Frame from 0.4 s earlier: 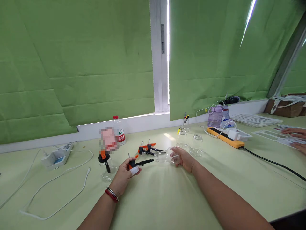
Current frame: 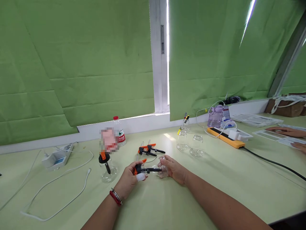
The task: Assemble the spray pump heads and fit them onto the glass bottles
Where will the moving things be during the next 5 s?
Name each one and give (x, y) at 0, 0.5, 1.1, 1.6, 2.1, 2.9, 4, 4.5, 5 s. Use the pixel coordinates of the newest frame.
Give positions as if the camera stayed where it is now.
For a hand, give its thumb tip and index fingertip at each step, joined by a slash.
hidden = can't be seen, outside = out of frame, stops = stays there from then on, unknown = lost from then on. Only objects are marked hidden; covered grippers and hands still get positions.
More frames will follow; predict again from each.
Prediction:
left hand: (148, 175)/(145, 163) (146, 171)/(146, 164) (146, 172)/(145, 164) (145, 169)/(143, 163) (146, 171)/(144, 165) (150, 176)/(147, 166) (146, 172)/(143, 163) stops
right hand: (161, 159)/(161, 161) (162, 160)/(161, 159) (162, 163)/(161, 158) (161, 173)/(161, 157) (162, 180)/(159, 158) (161, 162)/(159, 162) (163, 161)/(158, 157) (165, 155)/(160, 162) (164, 163)/(159, 154)

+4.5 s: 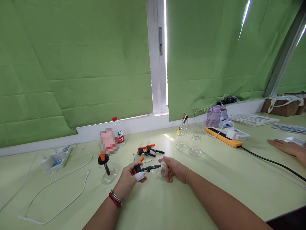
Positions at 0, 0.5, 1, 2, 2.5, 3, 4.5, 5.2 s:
right hand: (164, 156)/(159, 163) (163, 163)/(158, 155) (163, 156)/(159, 162) (163, 161)/(158, 157) (163, 155)/(160, 165) (163, 163)/(158, 155) (163, 156)/(159, 163) (162, 161)/(157, 156)

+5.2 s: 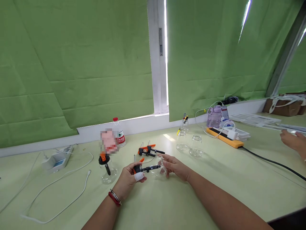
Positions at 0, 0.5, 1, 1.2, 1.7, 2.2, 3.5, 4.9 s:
right hand: (163, 161)/(158, 156) (163, 157)/(159, 163) (162, 166)/(158, 153) (162, 167)/(157, 154) (163, 157)/(158, 163) (163, 165)/(157, 155) (162, 160)/(157, 159) (161, 164)/(157, 157)

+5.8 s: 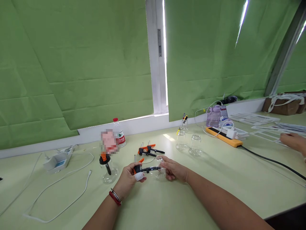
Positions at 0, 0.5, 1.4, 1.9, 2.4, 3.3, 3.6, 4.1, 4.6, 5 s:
black and orange spray pump head: (142, 169) (140, 166) (135, 157) (123, 155) (114, 155) stops
clear glass bottle: (156, 169) (154, 169) (137, 168) (126, 166) (117, 167) stops
glass bottle with spray pump fitted: (108, 169) (108, 169) (108, 169) (108, 169) (98, 172) stops
black and orange spray pump head: (153, 149) (153, 149) (153, 149) (153, 149) (153, 149) (153, 150) (157, 146) (146, 169) stops
left hand: (146, 173)/(144, 165) (143, 168)/(140, 158) (139, 168)/(129, 153) (128, 163)/(121, 152) (120, 163)/(111, 152) (151, 185)/(150, 168) (147, 178)/(143, 161) (147, 176)/(145, 164) (147, 177)/(146, 166) (146, 177)/(145, 166)
right hand: (161, 162)/(157, 160) (160, 162)/(155, 161) (157, 184)/(151, 174) (158, 183)/(153, 176) (162, 166)/(158, 159) (163, 153)/(162, 156) (167, 150)/(165, 152) (160, 165)/(158, 165) (187, 138)/(206, 132) (186, 151)/(196, 143)

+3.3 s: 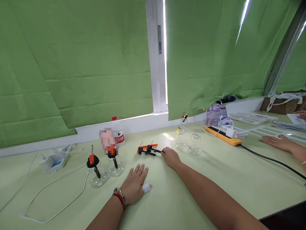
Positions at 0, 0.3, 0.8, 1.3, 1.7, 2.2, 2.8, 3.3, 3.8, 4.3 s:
black and orange spray pump head: (153, 149) (156, 146) (146, 169) (146, 170) (145, 170) (145, 171) (144, 170) stops
clear glass bottle: (195, 144) (195, 144) (195, 144) (196, 142) (192, 143) (193, 138) (171, 147) (169, 150) (173, 156) (167, 165)
left hand: (151, 185)/(149, 168) (147, 178)/(142, 161) (147, 176)/(145, 163) (147, 177)/(145, 166) (145, 177)/(145, 166) (144, 176)/(144, 166) (144, 176)/(143, 166) (144, 175)/(143, 165) (141, 172)/(141, 163) (142, 172)/(142, 163)
right hand: (162, 152)/(162, 155) (167, 149)/(165, 151) (159, 164)/(158, 165) (187, 137)/(206, 131) (186, 151)/(196, 142) (185, 142)/(198, 136) (174, 157)/(171, 141) (173, 158)/(172, 145) (179, 157)/(175, 151) (173, 164)/(166, 158)

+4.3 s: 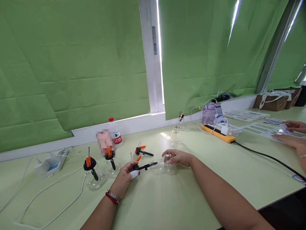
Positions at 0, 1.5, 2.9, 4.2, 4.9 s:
clear glass bottle: (164, 164) (157, 169) (154, 168) stops
left hand: (139, 172)/(139, 163) (143, 174)/(143, 166) (147, 180)/(145, 166) stops
right hand: (170, 163)/(163, 157) (162, 168)/(156, 161) (157, 165)/(154, 157) (163, 174)/(155, 157) (160, 169)/(155, 159)

